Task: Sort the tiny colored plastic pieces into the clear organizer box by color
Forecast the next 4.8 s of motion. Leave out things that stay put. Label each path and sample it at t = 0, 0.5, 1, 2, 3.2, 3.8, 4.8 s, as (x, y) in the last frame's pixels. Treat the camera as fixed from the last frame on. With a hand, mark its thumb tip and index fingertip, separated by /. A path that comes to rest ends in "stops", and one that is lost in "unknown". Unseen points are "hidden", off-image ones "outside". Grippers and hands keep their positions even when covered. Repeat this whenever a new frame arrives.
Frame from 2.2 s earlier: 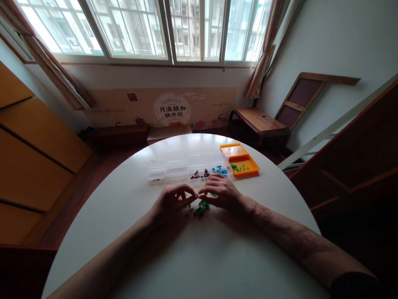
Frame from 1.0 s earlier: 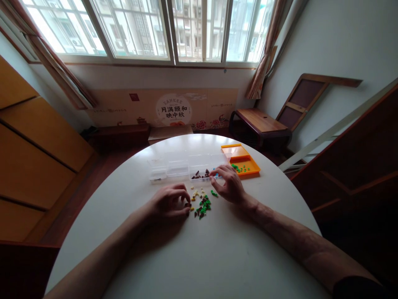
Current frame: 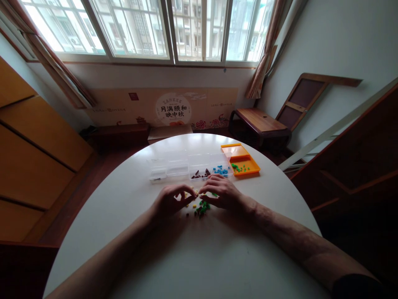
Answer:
tiny brown plastic piece: (197, 196) (197, 196) (203, 179) (210, 174) hidden hidden hidden
tiny brown plastic piece: (187, 214) (187, 214) (187, 214) (187, 214) (187, 214) (188, 216) (196, 196)
left hand: (194, 199)/(194, 199) (196, 201)/(194, 200) (185, 198)/(188, 194) (186, 202)/(187, 203) (194, 194)/(193, 194) (187, 217)/(185, 211) (195, 198)/(193, 199)
right hand: (201, 199)/(200, 196) (201, 200)/(199, 198) (207, 181)/(206, 182) (211, 175)/(212, 177) (203, 191)/(203, 192) (211, 175)/(211, 177) (200, 200)/(200, 195)

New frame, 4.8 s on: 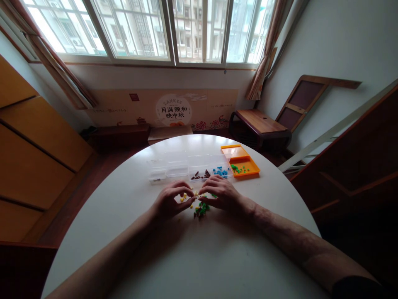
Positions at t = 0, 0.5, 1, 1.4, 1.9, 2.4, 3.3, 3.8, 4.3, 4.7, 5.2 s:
tiny brown plastic piece: (196, 197) (198, 198) (204, 181) (210, 174) hidden hidden hidden hidden hidden hidden hidden
tiny brown plastic piece: hidden hidden hidden hidden hidden (192, 198) (198, 196) (198, 197) (202, 185) (209, 174) hidden
left hand: (195, 199)/(193, 199) (197, 200)/(194, 201) (192, 197)/(192, 198) (192, 199)/(192, 198) (192, 198)/(190, 197) (191, 196)/(190, 197) (194, 197)/(195, 197) (194, 199)/(195, 200) (194, 197)/(192, 197) (198, 212)/(196, 210) (198, 217)/(200, 212)
right hand: (199, 201)/(200, 196) (200, 200)/(199, 199) (206, 182)/(207, 184) (211, 176)/(210, 176) (212, 178)/(210, 179) (211, 179)/(210, 180) (200, 199)/(199, 196) (200, 199)/(199, 199) (203, 187)/(203, 188) (211, 176)/(209, 176) (210, 181)/(207, 181)

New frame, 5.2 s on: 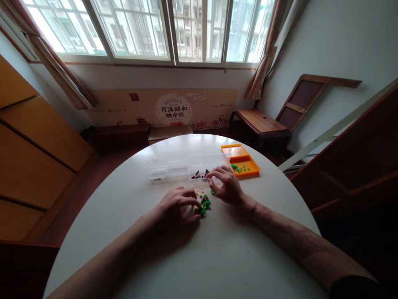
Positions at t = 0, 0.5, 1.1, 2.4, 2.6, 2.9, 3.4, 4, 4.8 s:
tiny brown plastic piece: hidden (201, 211) (199, 203) (199, 193) (206, 178) (208, 176) hidden hidden hidden
tiny brown plastic piece: hidden hidden hidden hidden hidden (196, 206) (196, 193) stops
left hand: (199, 216)/(200, 211) (198, 215)/(202, 213) (196, 204)/(198, 206) (195, 194)/(193, 197) (193, 204)/(194, 202) (194, 207)/(196, 205) (193, 195)/(195, 196) (194, 194)/(192, 193) (192, 192)/(191, 192)
right hand: (210, 180)/(208, 180) (209, 181)/(207, 182) (209, 183)/(207, 184) (201, 195)/(202, 194) (208, 179)/(207, 180) (209, 177)/(210, 177) (208, 183)/(206, 184) (202, 196)/(202, 194) (197, 192)/(198, 191)

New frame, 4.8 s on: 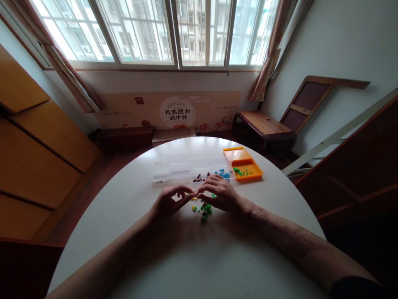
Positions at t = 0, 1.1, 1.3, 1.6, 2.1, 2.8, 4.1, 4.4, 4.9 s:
tiny brown plastic piece: hidden (205, 205) (204, 203) (205, 204) (206, 179) (210, 173) hidden hidden hidden
left hand: (193, 195)/(193, 195) (196, 206)/(196, 207) (195, 207)/(197, 207) (191, 206)/(194, 205) stops
right hand: (199, 196)/(199, 195) (207, 208)/(207, 206) (206, 204)/(209, 205) (207, 204)/(209, 206) (208, 180)/(208, 182) (213, 174)/(211, 175) (212, 203)/(216, 204) (211, 203)/(215, 204) (210, 205)/(213, 205)

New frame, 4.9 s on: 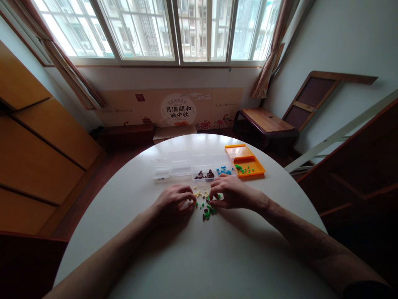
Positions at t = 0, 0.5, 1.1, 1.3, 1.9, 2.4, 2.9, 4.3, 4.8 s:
tiny brown plastic piece: (210, 201) (207, 200) (211, 175) hidden hidden hidden hidden hidden hidden
tiny brown plastic piece: hidden hidden hidden hidden hidden (205, 204) (208, 177) hidden hidden
left hand: (192, 203)/(195, 204) (192, 203)/(195, 204) (186, 185)/(185, 174) (188, 186)/(185, 175) (187, 187)/(186, 183) (194, 201)/(194, 199) (195, 204)/(195, 202) (198, 197)/(196, 197) (196, 193)/(194, 193)
right hand: (211, 203)/(215, 203) (209, 201)/(214, 203) (212, 176)/(211, 177) (213, 178)/(211, 179) (213, 182)/(212, 184) (208, 204)/(208, 205) (210, 180)/(209, 181) (203, 197)/(200, 195) (204, 190)/(204, 192)

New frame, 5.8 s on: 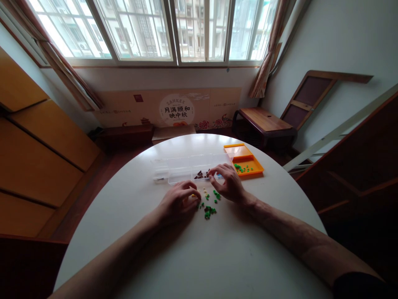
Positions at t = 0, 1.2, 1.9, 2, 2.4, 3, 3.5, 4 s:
tiny brown plastic piece: (200, 199) (198, 190) (203, 184) (208, 176) hidden hidden hidden hidden
tiny brown plastic piece: hidden hidden hidden hidden (205, 209) (205, 201) (200, 190) (206, 179)
left hand: (198, 200)/(200, 200) (197, 190)/(197, 192) (197, 192)/(197, 194) (200, 199)/(199, 200) (204, 210)/(205, 208) (203, 202)/(204, 202) (198, 192)/(198, 191) (196, 189)/(195, 190)
right hand: (212, 177)/(210, 176) (202, 195)/(203, 191) (204, 185)/(204, 187) (209, 177)/(209, 178) (212, 175)/(211, 176) (212, 177)/(209, 178) (202, 193)/(202, 190) (208, 179)/(207, 179)

